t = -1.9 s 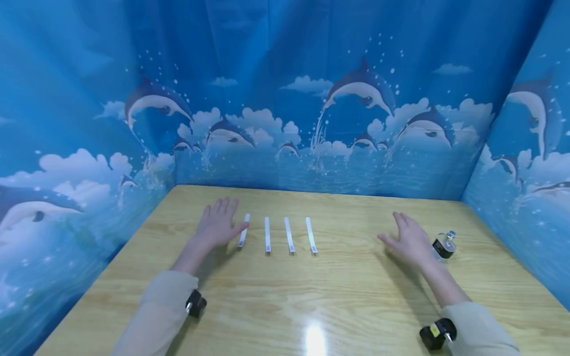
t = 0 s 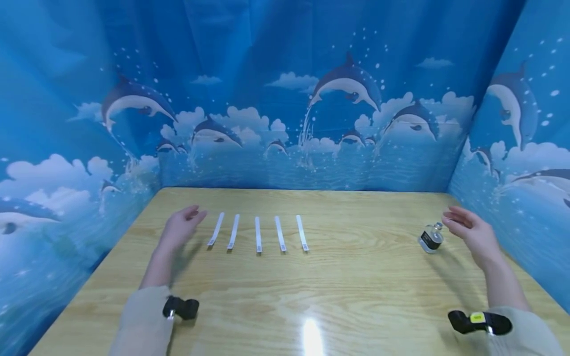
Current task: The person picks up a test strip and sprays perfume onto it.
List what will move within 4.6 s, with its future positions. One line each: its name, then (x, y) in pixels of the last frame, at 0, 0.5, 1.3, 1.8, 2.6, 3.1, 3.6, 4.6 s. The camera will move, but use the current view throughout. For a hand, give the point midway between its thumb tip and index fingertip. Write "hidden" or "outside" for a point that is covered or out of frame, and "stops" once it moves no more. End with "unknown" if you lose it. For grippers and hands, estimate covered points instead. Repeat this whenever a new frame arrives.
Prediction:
left hand: (199, 207) (200, 212) (205, 224) (208, 231) (210, 236) (208, 238) (208, 238) (212, 234)
right hand: (447, 211) (443, 220) (433, 228) (429, 229) stops

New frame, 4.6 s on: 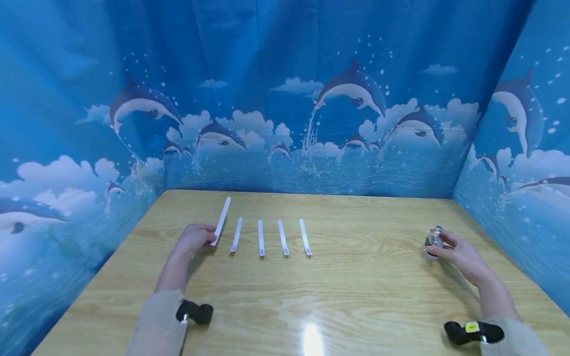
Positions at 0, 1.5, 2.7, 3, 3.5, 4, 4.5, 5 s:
white paper test strip: (221, 222) (235, 217) (256, 217) (265, 218) (283, 223) (299, 229) (307, 232) (311, 235)
glass perfume bottle with black label: (434, 243) (410, 231) (382, 233) (378, 233) (368, 237) (359, 238) (354, 239) (351, 239)
left hand: (215, 236) (228, 230) (250, 229) (258, 230) (275, 232) (289, 241) (296, 243) (297, 246)
right hand: (433, 239) (405, 221) (377, 223) (372, 222) (360, 227) (350, 232) (344, 234) (342, 234)

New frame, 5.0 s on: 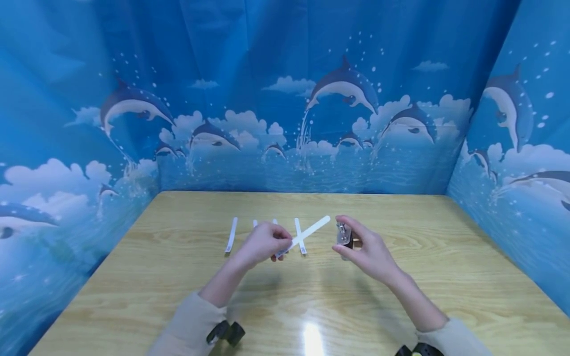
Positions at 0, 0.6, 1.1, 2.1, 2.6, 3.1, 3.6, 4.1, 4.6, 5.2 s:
white paper test strip: (305, 234) (302, 233) (303, 234) (299, 231) (298, 233) (302, 235) (299, 234) (298, 233) (293, 232) (284, 230)
left hand: (291, 245) (288, 243) (289, 243) (287, 242) (287, 243) (289, 245) (288, 244) (287, 243) (283, 241) (275, 240)

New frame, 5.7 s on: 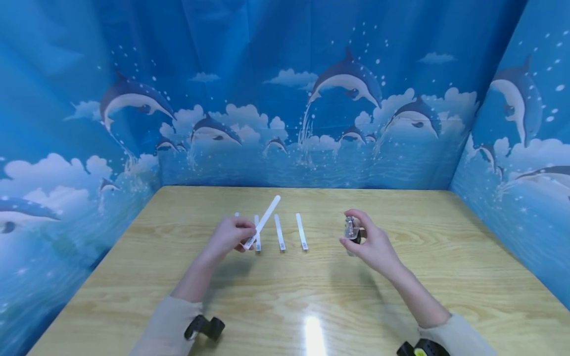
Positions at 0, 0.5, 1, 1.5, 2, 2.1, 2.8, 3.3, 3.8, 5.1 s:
white paper test strip: (263, 222) (240, 215) (224, 227) (205, 231) (190, 229) (190, 230) (185, 238) (199, 239) stops
white paper test strip: (237, 215) (237, 215) (237, 215) (237, 215) (237, 215) (237, 215) (237, 215) (237, 215) (237, 215) (230, 237)
left hand: (255, 232) (230, 228) (215, 237) (204, 242) (195, 240) (195, 240) (197, 243) (188, 241) (201, 231) (230, 240)

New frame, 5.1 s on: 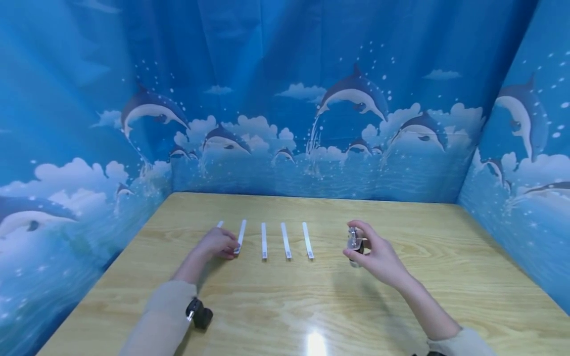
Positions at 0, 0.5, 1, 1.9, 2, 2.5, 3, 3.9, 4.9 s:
white paper test strip: (241, 236) (241, 236) (240, 238) (251, 223) (255, 223) (275, 224) (293, 235) (309, 244) (310, 246)
left hand: (237, 246) (237, 248) (234, 247) (243, 239) (247, 238) (267, 239) (283, 250) (297, 259) (297, 262)

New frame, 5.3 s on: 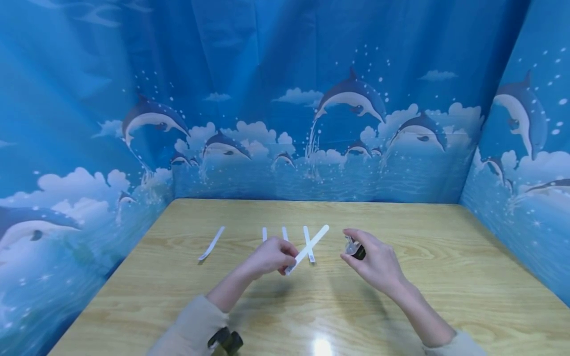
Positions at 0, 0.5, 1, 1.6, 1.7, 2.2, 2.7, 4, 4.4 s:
white paper test strip: (308, 248) (309, 249) (308, 250) (308, 250) (308, 250) (307, 250) (304, 250) (278, 242) (261, 236)
left hand: (296, 264) (297, 266) (296, 265) (295, 266) (296, 266) (295, 265) (294, 265) (271, 257) (254, 250)

